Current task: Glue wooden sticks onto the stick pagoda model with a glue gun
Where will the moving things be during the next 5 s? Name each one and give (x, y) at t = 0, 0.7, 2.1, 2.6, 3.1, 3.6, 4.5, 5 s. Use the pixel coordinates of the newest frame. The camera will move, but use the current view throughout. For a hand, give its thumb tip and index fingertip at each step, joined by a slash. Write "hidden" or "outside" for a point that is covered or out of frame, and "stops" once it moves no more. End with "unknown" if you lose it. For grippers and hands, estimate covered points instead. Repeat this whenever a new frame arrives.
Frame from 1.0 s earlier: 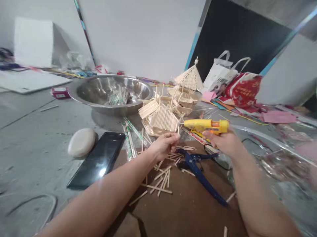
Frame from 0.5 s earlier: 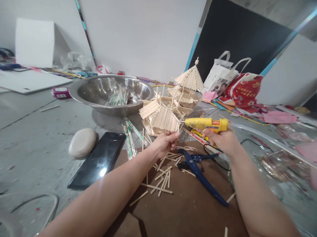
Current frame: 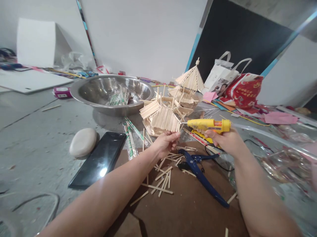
yellow hot glue gun: (211, 125) (208, 127) (204, 131) (204, 133) (206, 130) (206, 129) (206, 129) (209, 128)
right hand: (206, 131)/(205, 133) (203, 134)/(201, 131) (200, 139)/(202, 133) (198, 141)/(202, 138) (201, 137)/(205, 132) (202, 136)/(205, 132) stops

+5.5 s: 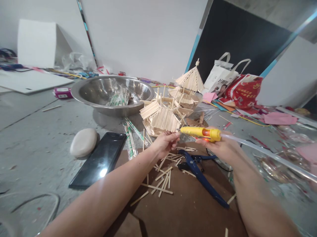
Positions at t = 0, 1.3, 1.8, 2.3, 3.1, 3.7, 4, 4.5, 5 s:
yellow hot glue gun: (202, 133) (216, 120) (206, 130) (205, 133) (212, 135) stops
left hand: (181, 134)/(179, 139) (190, 153)/(187, 155) (165, 155)/(164, 160) (147, 153)/(148, 154) (170, 177)/(168, 174) (159, 165)/(161, 156) (146, 138)/(148, 129) (149, 133)/(152, 125) (157, 139)/(160, 133)
right hand: (197, 141)/(201, 137) (212, 122)/(211, 128) (206, 126)/(206, 132) (208, 132)/(209, 134) (196, 161)/(200, 163) (194, 157)/(195, 156) (186, 141)/(186, 136) (171, 132)/(174, 129) (179, 132)/(179, 129)

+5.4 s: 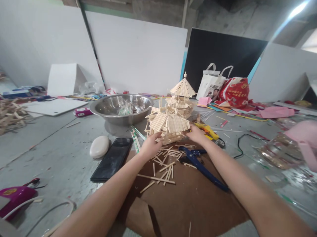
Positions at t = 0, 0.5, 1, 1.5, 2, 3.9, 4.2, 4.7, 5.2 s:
blue-handled cutters: (198, 161) (200, 165) (206, 160) (211, 158) (209, 153) stops
long wooden stick: hidden hidden hidden hidden hidden hidden (179, 148) (172, 150) (172, 147)
left hand: (160, 142)/(162, 135) (162, 148)/(160, 149) (157, 152)/(157, 153) (159, 148)/(161, 149) (159, 148)/(161, 151) (152, 162)/(148, 166) (178, 163)/(179, 161) (174, 160)/(176, 156) (176, 157)/(176, 155)
right hand: (182, 132)/(182, 129) (189, 160)/(188, 151) (198, 154)/(197, 151) (198, 145)/(195, 141) (186, 153)/(184, 153) (180, 154)/(178, 157) (180, 147)/(174, 149) (169, 143)/(170, 150) (170, 136)/(166, 140)

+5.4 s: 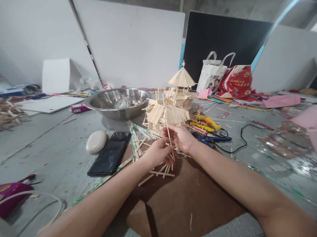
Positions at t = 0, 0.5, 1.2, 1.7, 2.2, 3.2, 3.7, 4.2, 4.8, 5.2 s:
long wooden stick: (170, 139) (170, 139) (170, 139) (170, 139) (170, 139) (170, 139) (171, 139) (174, 139) (183, 152) (172, 158)
left hand: (175, 148)/(174, 147) (175, 148)/(174, 147) (175, 148)/(174, 147) (175, 148)/(175, 147) (176, 148)/(175, 148) (176, 148)/(175, 148) (175, 148)/(175, 147) (177, 147)/(175, 147) (181, 137)/(185, 142) (178, 145)/(176, 157)
right hand: (168, 126)/(164, 130) (168, 125)/(164, 130) (168, 126)/(165, 130) (168, 126)/(165, 130) (170, 127)/(165, 130) (168, 126)/(166, 129) (168, 126)/(167, 130) (171, 124)/(170, 129) (179, 135)/(174, 130) (176, 145)/(171, 143)

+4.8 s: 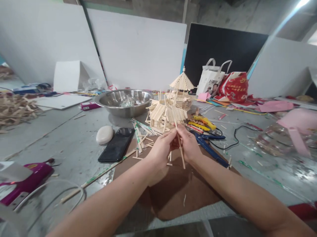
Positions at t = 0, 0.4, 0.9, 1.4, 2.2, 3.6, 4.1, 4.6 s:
blue-handled cutters: (206, 141) (206, 141) (207, 142) (212, 137) (181, 140) (179, 147) stops
long wooden stick: (179, 143) (170, 148) (157, 143) (156, 140) (159, 141) (165, 147) stops
left hand: (178, 130)/(181, 135) (176, 137)/(174, 147) (162, 136)/(161, 146) (160, 138)/(157, 148) (164, 139)/(166, 149) (168, 146)/(166, 156) stops
right hand: (177, 128)/(173, 126) (174, 138)/(170, 136) (200, 143)/(207, 141) (213, 141)/(214, 138) (177, 149)/(178, 145) (187, 160)/(178, 143) stops

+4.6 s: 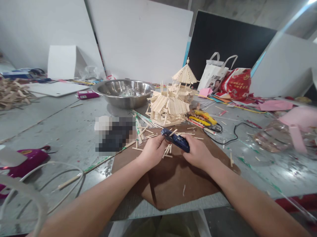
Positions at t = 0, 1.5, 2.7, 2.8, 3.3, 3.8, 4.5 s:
blue-handled cutters: (177, 140) (170, 132) (173, 135) (173, 135) (173, 134) (182, 135) (201, 132)
long wooden stick: (166, 139) (158, 134) (162, 136) (162, 136) (163, 135) (164, 141) (161, 138)
left hand: (169, 139)/(168, 148) (163, 131)/(164, 135) (166, 134)/(164, 141) (166, 135)/(164, 142) (168, 134)/(164, 141) (165, 138)/(163, 146) (165, 142)/(162, 147)
right hand: (185, 150)/(179, 138) (175, 141)/(172, 133) (180, 144)/(174, 134) (181, 145)/(175, 136) (181, 144)/(172, 131) (194, 143)/(180, 130) (174, 139)/(170, 136)

